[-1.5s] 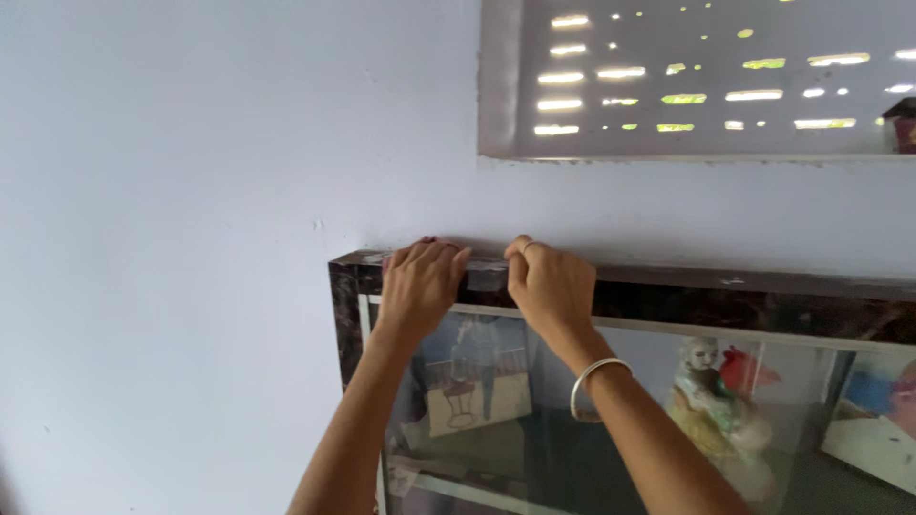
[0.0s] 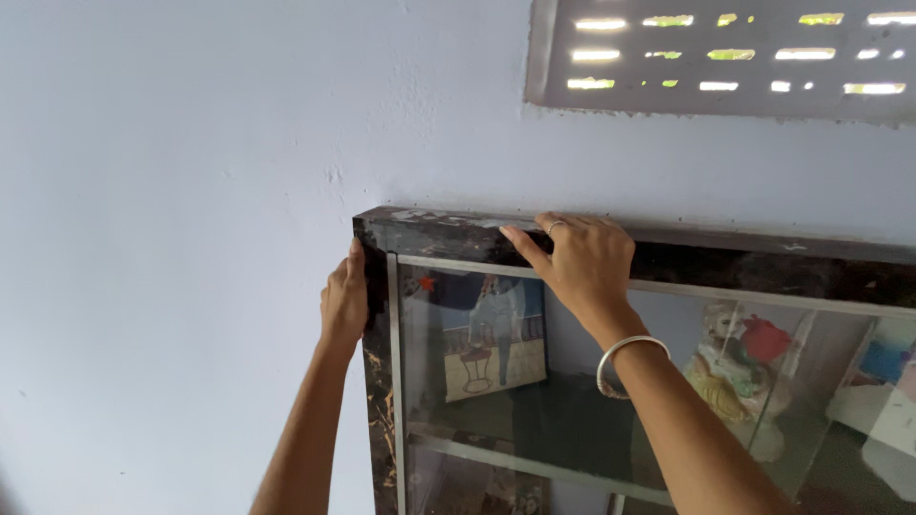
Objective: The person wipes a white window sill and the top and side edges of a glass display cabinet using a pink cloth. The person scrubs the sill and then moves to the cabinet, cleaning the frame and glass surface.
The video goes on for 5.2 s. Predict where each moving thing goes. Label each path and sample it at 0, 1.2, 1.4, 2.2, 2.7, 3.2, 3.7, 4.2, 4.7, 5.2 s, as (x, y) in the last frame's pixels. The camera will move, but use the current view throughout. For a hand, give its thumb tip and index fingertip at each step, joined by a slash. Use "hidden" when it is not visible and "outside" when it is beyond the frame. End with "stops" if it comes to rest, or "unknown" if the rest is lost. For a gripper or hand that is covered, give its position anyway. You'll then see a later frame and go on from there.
pink cloth: hidden (611, 130) (596, 114) (612, 116) (611, 119) (611, 144) (627, 144) (571, 154) (660, 163) (577, 140)
left hand: (352, 239)/(366, 270) (613, 111)/(597, 71) (601, 88)/(608, 52) (663, 120)/(648, 127) (712, 91)/(660, 109) (624, 121)/(610, 146) (691, 144)/(675, 150) (616, 142)/(573, 142) (664, 169)/(669, 163) (628, 141)/(593, 140)
right hand: (506, 238)/(544, 229) (730, 135)/(733, 106) (817, 88)/(818, 67) (865, 102)/(839, 116) (867, 107)/(838, 119) (875, 98)/(847, 119) (816, 152)/(823, 134) (814, 152)/(800, 144) (811, 144)/(796, 136) (813, 141)/(798, 136)

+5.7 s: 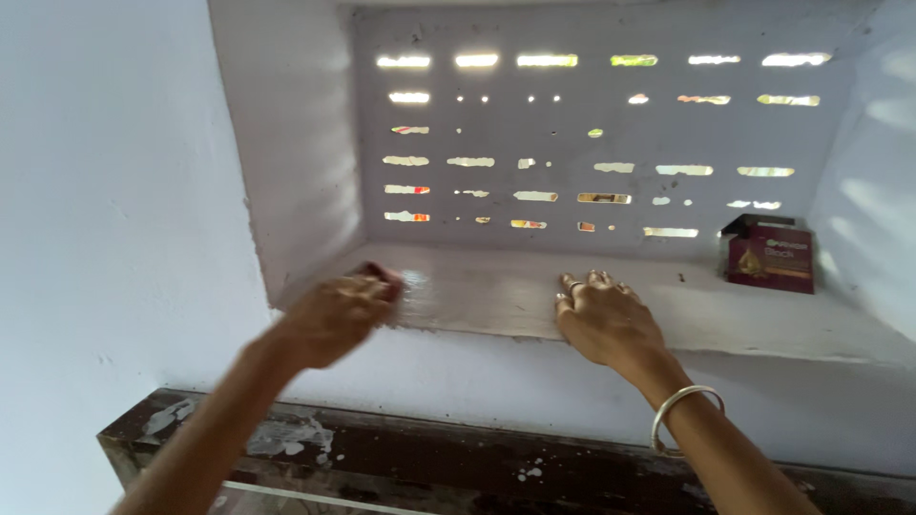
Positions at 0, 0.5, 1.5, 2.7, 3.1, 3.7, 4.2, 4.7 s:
pink cloth: (375, 278) (455, 260) (459, 257) (435, 254) (354, 268) (356, 266) (362, 267) (363, 266)
left hand: (397, 305)/(394, 317) (504, 267)/(497, 256) (491, 264)/(460, 250) (453, 266)/(450, 264) (379, 273)/(380, 274) (385, 268)/(385, 271) stops
right hand: (567, 301)/(571, 279) (568, 301)/(572, 284) (572, 296)/(591, 283) (578, 297)/(590, 274) (560, 310)/(548, 280) (546, 309)/(519, 294) (532, 324)/(514, 312) (553, 311)/(530, 320)

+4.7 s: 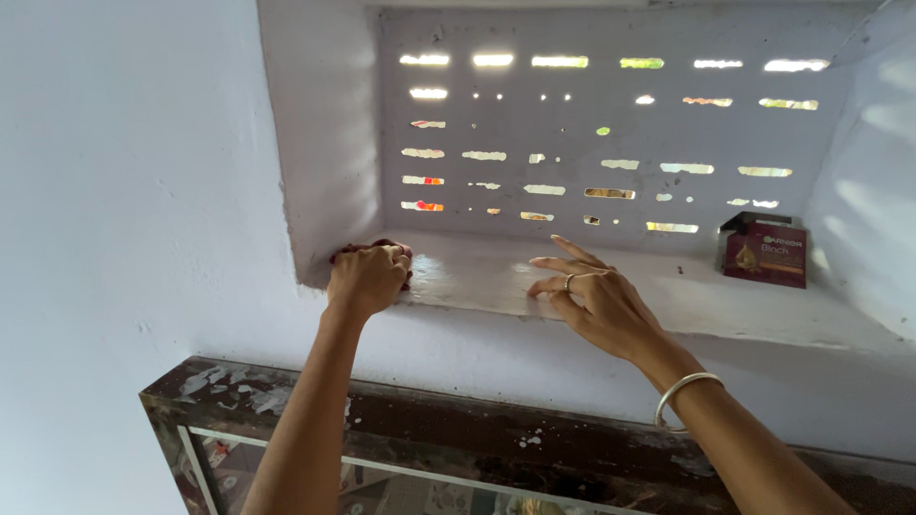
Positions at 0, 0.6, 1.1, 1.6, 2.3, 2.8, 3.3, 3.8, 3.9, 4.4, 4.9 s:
pink cloth: (378, 253) (409, 272) (371, 258) (478, 275) (534, 273) (560, 280) (548, 261) (662, 255) (671, 258) (591, 257) (714, 290)
left hand: (400, 258)/(402, 263) (459, 288)/(455, 291) (409, 270)/(410, 268) (539, 298)/(550, 282) (497, 231)/(486, 244) (508, 250)/(504, 234) (470, 260)/(471, 255) (470, 260)/(469, 252) (471, 259)/(471, 246) (474, 266)/(474, 250) (472, 257)/(475, 251)
right hand: (557, 295)/(535, 304) (565, 294)/(549, 255) (579, 277)/(566, 262) (549, 271)/(532, 240) (593, 238)/(590, 252) (607, 242)/(615, 234) (521, 276)/(531, 256) (630, 257)/(668, 247) (637, 259)/(679, 253) (534, 274)/(557, 252) (704, 305)/(715, 307)

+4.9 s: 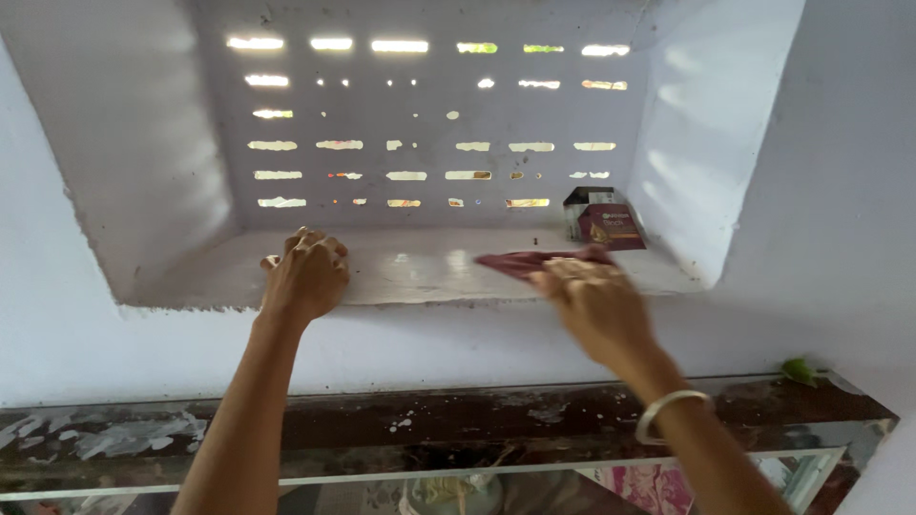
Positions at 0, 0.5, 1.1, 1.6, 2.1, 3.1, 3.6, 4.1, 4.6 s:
pink cloth: (551, 263) (643, 261) (454, 264) (605, 266) (596, 265) (476, 209) (463, 181) (480, 191) (483, 203)
left hand: (336, 262)/(341, 256) (347, 267)/(348, 255) (351, 255)/(345, 265) (343, 262)/(341, 263) (351, 266)/(340, 268) (335, 261)/(334, 265) (338, 259)/(339, 262) (344, 263)/(342, 267) (340, 261)/(337, 275)
right hand: (542, 276)/(556, 278) (631, 261)/(636, 271) (413, 287)/(425, 282) (616, 270)/(616, 276) (573, 281)/(582, 304) (489, 184)/(488, 179) (464, 163)/(464, 150) (481, 167)/(483, 145) (511, 152)/(509, 158)

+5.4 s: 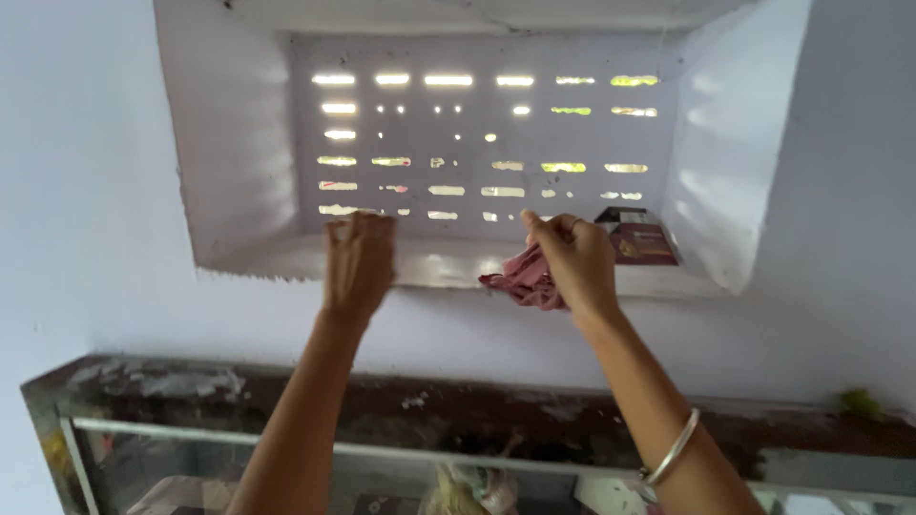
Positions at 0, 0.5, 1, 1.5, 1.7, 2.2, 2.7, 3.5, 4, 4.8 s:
pink cloth: (530, 279) (688, 426) (673, 399) (790, 423) (745, 414) (812, 453) outside outside (868, 497) outside
left hand: (389, 247)/(390, 226) (667, 382)/(641, 345) (650, 400)/(655, 373) (673, 419)/(666, 380) (660, 424)/(666, 394) (643, 423)/(662, 390) (651, 414)/(653, 384) (790, 483)/(822, 405) (798, 438)/(787, 377) (804, 489)/(820, 450)
right hand: (525, 217)/(532, 246) (657, 290)/(648, 319) (684, 367)/(705, 369) (809, 342)/(828, 349) (687, 352)/(718, 338) (827, 372)/(843, 362) outside (841, 434)/(912, 387) (825, 394)/(873, 343) (820, 417)/(882, 374)

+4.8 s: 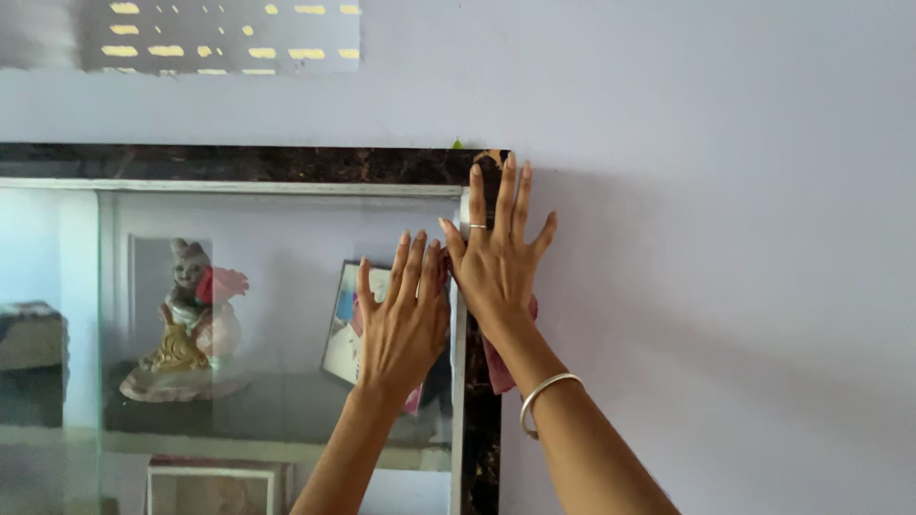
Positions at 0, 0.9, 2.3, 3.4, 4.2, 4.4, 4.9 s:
pink cloth: (497, 329) (508, 319) (525, 307) (499, 234) (503, 199) (498, 237) (485, 271)
left hand: (436, 296)/(430, 243) (468, 273)/(460, 242) (502, 291)/(497, 288) (452, 250)/(453, 221) (457, 254)/(461, 224) (460, 277)/(467, 242) (447, 322)/(453, 295)
right hand: (442, 222)/(475, 169) (457, 224)/(482, 178) (503, 330)/(520, 294) (480, 277)/(493, 233) (483, 225)/(483, 192) (477, 277)/(485, 240) (475, 297)/(466, 273)

